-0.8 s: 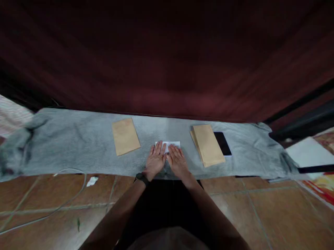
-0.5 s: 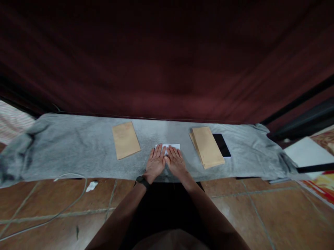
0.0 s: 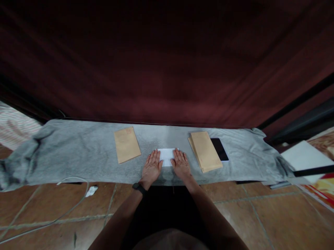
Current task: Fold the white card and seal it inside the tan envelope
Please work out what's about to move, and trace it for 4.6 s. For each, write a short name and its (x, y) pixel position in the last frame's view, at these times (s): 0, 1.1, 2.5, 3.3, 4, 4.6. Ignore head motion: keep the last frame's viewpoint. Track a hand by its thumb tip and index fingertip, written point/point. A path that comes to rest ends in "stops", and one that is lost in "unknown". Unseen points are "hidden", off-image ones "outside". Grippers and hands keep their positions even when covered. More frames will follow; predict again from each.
left hand: (161, 162)/(160, 152) (128, 156)/(117, 151) (173, 167)/(174, 157) (163, 165)/(163, 155) (169, 160)/(170, 152) (160, 161)/(159, 151)
right hand: (172, 160)/(174, 151) (170, 162)/(170, 152) (177, 170)/(177, 160) (174, 162)/(174, 153) (171, 158)/(171, 150) (179, 159)/(179, 150)

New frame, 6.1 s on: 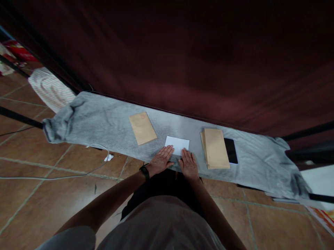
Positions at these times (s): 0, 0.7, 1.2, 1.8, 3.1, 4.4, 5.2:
tan envelope: (143, 128) (143, 128) (143, 128) (143, 128) (143, 128) (154, 140) (156, 155)
left hand: (173, 164)/(174, 151) (176, 149)/(177, 141) (170, 148)/(170, 139) (164, 152)/(169, 148) (172, 147)/(172, 139) (164, 159)/(165, 151) (160, 163)/(166, 147)
right hand: (180, 160)/(181, 151) (182, 160)/(183, 151) (177, 149)/(179, 142) (182, 153)/(185, 144) (173, 153)/(172, 145) (164, 150)/(160, 146) (180, 158)/(178, 154)

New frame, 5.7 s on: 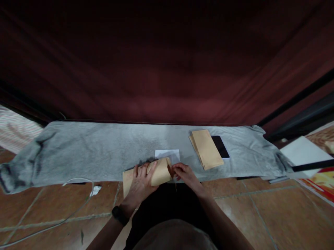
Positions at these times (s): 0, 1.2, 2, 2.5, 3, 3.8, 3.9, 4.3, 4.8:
white folded card: (168, 157) (161, 162) (165, 162) hidden hidden hidden hidden hidden hidden
tan envelope: (147, 176) (126, 178) (133, 174) (149, 170) (155, 160) (164, 149) stops
left hand: (156, 181)/(156, 163) (137, 180)/(132, 162) (144, 179)/(140, 159) (155, 177)/(157, 156) (157, 171)/(154, 153) unknown
right hand: (175, 168)/(172, 167) (170, 162)/(171, 158) (173, 160)/(172, 164) (168, 164)/(164, 164) (171, 161)/(170, 157) (177, 163)/(175, 156) (172, 167)/(169, 160) stops

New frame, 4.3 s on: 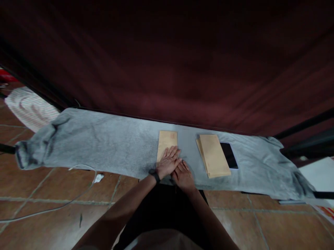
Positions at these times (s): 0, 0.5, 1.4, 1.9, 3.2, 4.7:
tan envelope: (168, 148) (168, 149) (167, 149) (167, 149) (168, 150) (175, 149)
left hand: (180, 160)/(181, 151) (165, 158)/(167, 149) (172, 147)/(173, 139) (174, 150)/(178, 144) (161, 178)/(162, 165) (173, 172)/(176, 163)
right hand: (173, 172)/(171, 164) (173, 170)/(170, 163) (165, 175)/(164, 164) (167, 173)/(164, 164) (164, 180)/(165, 167) (181, 167)/(177, 169)

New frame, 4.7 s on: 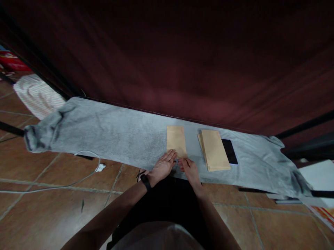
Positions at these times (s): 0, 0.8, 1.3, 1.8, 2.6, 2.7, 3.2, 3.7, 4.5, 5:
left hand: (173, 163)/(177, 155) (169, 162)/(177, 158) (171, 161)/(176, 159) (178, 155)/(181, 149) (184, 138)/(186, 132) (183, 142)/(186, 136) (181, 162)/(186, 154) (178, 176)/(181, 163) stops
right hand: (181, 159)/(177, 160) (180, 162)/(177, 154) (182, 162)/(176, 155) (179, 164)/(176, 156) (179, 165)/(176, 155) (179, 165)/(176, 156) (184, 161)/(183, 152) (179, 162)/(176, 154) (178, 138)/(179, 132) (179, 151)/(177, 143)

